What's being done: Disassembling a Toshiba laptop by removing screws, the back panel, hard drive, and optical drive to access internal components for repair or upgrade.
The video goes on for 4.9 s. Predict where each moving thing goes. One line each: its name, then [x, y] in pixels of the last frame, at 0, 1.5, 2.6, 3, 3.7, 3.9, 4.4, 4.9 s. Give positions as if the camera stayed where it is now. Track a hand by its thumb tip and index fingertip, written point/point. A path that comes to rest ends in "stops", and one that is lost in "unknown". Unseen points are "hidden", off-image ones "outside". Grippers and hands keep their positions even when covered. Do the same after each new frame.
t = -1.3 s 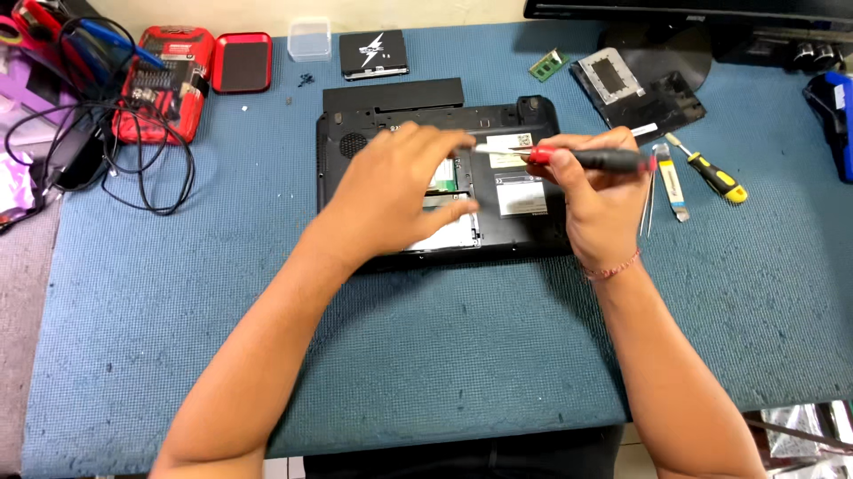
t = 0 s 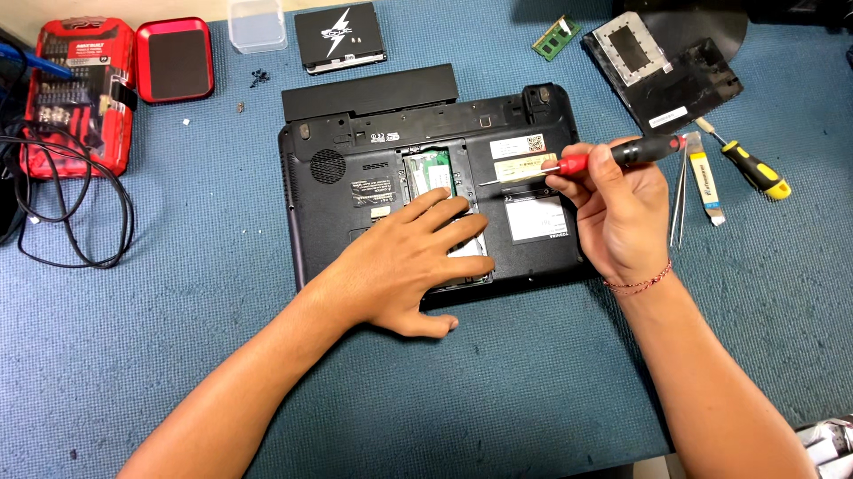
red and black screwdriver: [593, 160] [592, 161] [589, 157] [602, 143] [594, 151] [580, 165] [490, 245] [447, 273]
silver hard drive with white label: [464, 250] [453, 269] [183, 260] [151, 233] [198, 229] [198, 223] [193, 237] [193, 237]
left hand: [449, 327]/[485, 268] [471, 296]/[473, 253] [75, 244]/[110, 195] [83, 219]/[107, 178] [198, 233]/[148, 180] [222, 235]/[169, 174] [395, 307]/[386, 271] [352, 294]/[352, 292]
right hand: [601, 147]/[597, 156] [597, 148]/[590, 158] [599, 146]/[591, 152] [623, 146]/[608, 144] [615, 145]/[597, 147] [598, 152]/[603, 146] [490, 241]/[507, 220] [441, 281]/[456, 265]

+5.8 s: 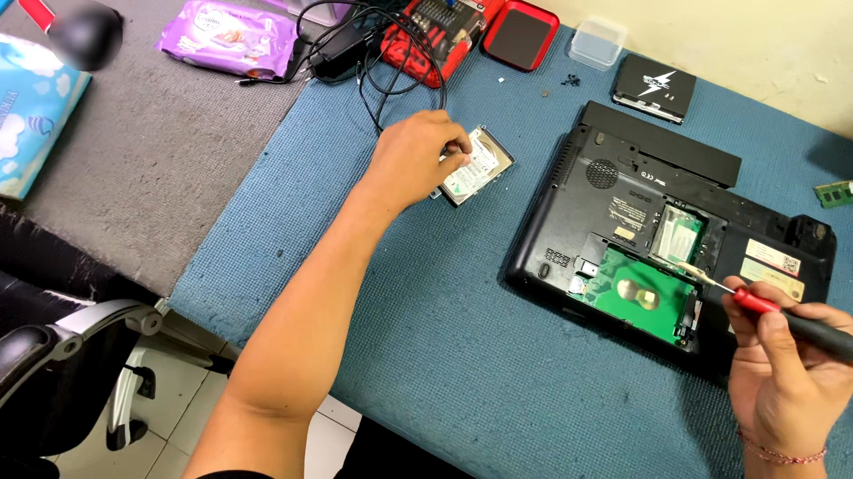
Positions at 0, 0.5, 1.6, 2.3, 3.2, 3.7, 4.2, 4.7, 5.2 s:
black Toshiba laptop: [669, 255] [669, 255] [669, 255] [669, 255] [669, 255] [669, 255] [669, 255] [680, 263] [692, 255]
red and black screwdriver: [766, 309] [754, 316] [699, 340] [688, 339] outside [843, 294] outside outside outside
left hand: [466, 160]/[464, 156] [561, 199]/[571, 184] [632, 284]/[629, 294] [631, 287]/[622, 281] [556, 72]/[562, 73] [552, 87]/[562, 72] [633, 165]/[642, 129] [617, 161]/[612, 129] [562, 121]/[575, 102]
right hand: [770, 317]/[803, 310] [755, 325]/[784, 317] [677, 339]/[696, 343] [669, 341]/[693, 345] [842, 305]/outside [849, 301]/outside outside outside outside

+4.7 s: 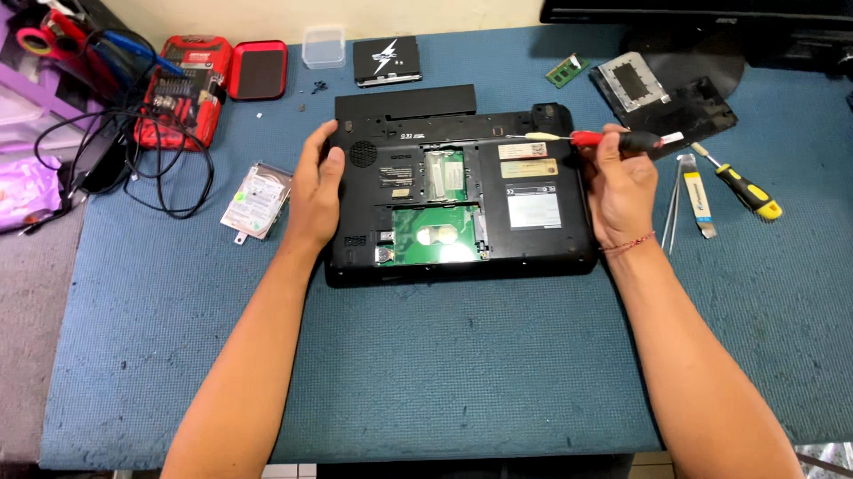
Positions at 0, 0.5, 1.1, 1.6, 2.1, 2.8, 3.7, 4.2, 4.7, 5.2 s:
red and black screwdriver: [593, 138] [634, 131] [637, 142] [634, 137] [633, 135] [630, 128] [626, 128] [628, 128] [628, 140] [636, 141]
left hand: [338, 146]/[332, 120] [264, 139]/[283, 115] [305, 150]/[301, 121] [305, 143]/[300, 119] [302, 142]/[297, 115] [307, 140]/[302, 115] [302, 140]/[299, 116] [303, 140]/[297, 117] [295, 149]/[295, 135] [283, 154]/[284, 126]
right hand: [612, 130]/[605, 125] [655, 135]/[639, 129] [653, 143]/[635, 138] [654, 138]/[634, 130] [655, 135]/[635, 129] [656, 129]/[639, 125] [653, 126]/[633, 128] [658, 127]/[633, 131] [654, 137]/[627, 141] [664, 134]/[628, 130]

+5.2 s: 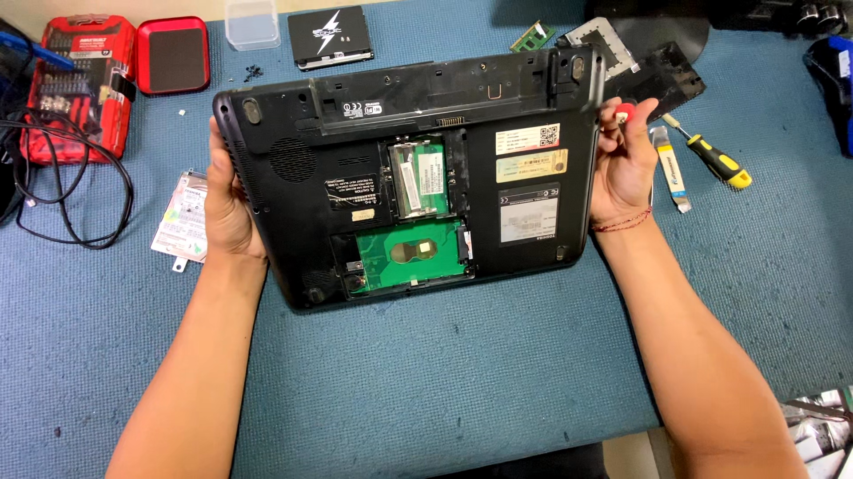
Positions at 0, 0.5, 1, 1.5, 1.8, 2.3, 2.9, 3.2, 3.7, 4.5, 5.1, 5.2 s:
black Toshiba laptop: [416, 181] [423, 185] [423, 195] [422, 205] stops
red and black screwdriver: [624, 113] [609, 118] [599, 117] [684, 142] [610, 144] [585, 162] [576, 162] [600, 152] [636, 151] [753, 131] outside outside
silver optical drive: hidden hidden hidden hidden hidden hidden hidden [579, 182] [592, 181] [655, 153] [795, 121] [788, 122]
left hand: [222, 153]/[219, 117] [266, 159]/[253, 99] [300, 167]/[248, 113] [309, 172]/[237, 111] [309, 174]/[245, 114] [313, 176]/[253, 112] [313, 177]/[261, 114] [312, 175]/[258, 111] [310, 172]/[263, 115] [311, 172]/[270, 116] [304, 173]/[300, 129] [305, 173]/[304, 135]
right hand: [653, 104]/[615, 102] [645, 102]/[613, 107] [628, 97]/[602, 107] [694, 113]/[697, 103] [599, 173]/[596, 151] [578, 189]/[582, 188] [573, 190]/[582, 190] [594, 183]/[605, 184] [604, 171]/[636, 191] [725, 139]/[732, 158] outside outside

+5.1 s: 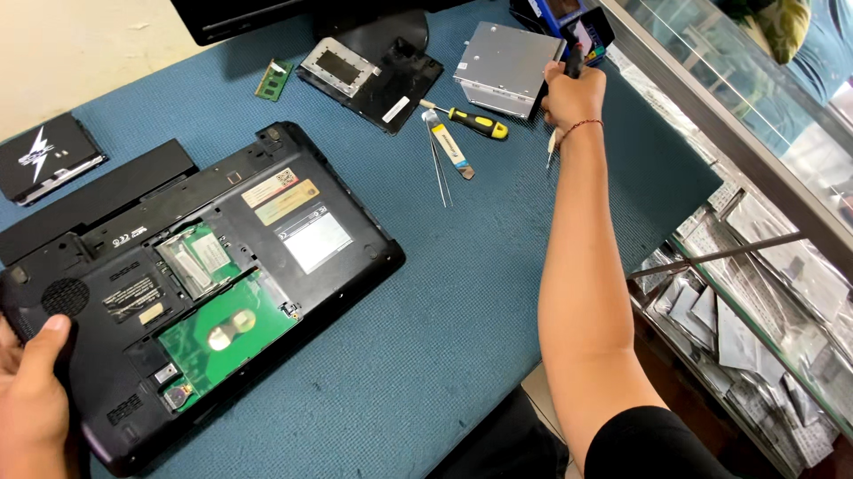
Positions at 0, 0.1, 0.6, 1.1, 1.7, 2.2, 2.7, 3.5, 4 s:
black Toshiba laptop: [207, 293] [207, 293] [223, 285] [196, 291] stops
red and black screwdriver: [568, 82] [568, 82] [456, 88] [359, 180] [373, 191] stops
metal tweezers: [439, 165] [439, 165] [439, 165] [434, 168] [428, 172] [372, 110] [184, 351] [184, 372] [184, 369]
left hand: [62, 322]/[35, 278] [63, 321]/[45, 281] [66, 320]/outside [53, 326]/outside [65, 314]/outside [54, 317]/outside [74, 312]/[7, 290] [80, 316]/[7, 297] [82, 314]/[12, 297]
right hand: [554, 69]/[556, 75] [555, 69]/[557, 76] [441, 88]/[463, 104] [348, 167]/[353, 141] [408, 158]/[428, 150] [361, 109]/[364, 119] [247, 326]/[180, 340] [211, 331]/[192, 357] [201, 341]/[190, 362]

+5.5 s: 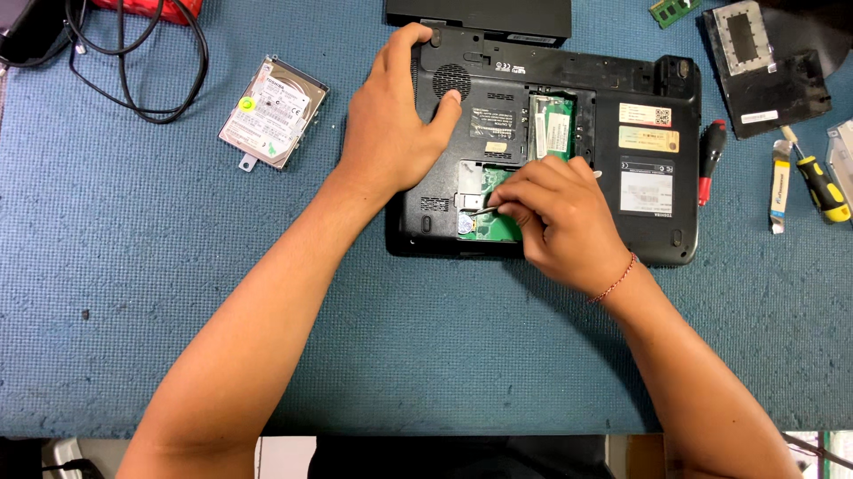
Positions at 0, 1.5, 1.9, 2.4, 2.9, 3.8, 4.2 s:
metal tweezers: [490, 209] [491, 236] [490, 236] [512, 231] [406, 302] [799, 148] [740, 173]
silver coin cell battery: [465, 224] [465, 223] [465, 223] [386, 273] [386, 273] hidden hidden
left hand: [452, 96]/[431, 39] [451, 95]/[431, 37] [451, 96]/[428, 37] [448, 96]/[425, 38] [442, 95]/[420, 43] [431, 77]/[433, 36] [426, 73]/[431, 31]
right hand: [506, 196]/[495, 204] [520, 253]/[498, 231] [508, 250]/[498, 233] [537, 236]/[522, 222] [411, 299]/[397, 263] [773, 155]/[787, 153] [700, 163]/[737, 203]

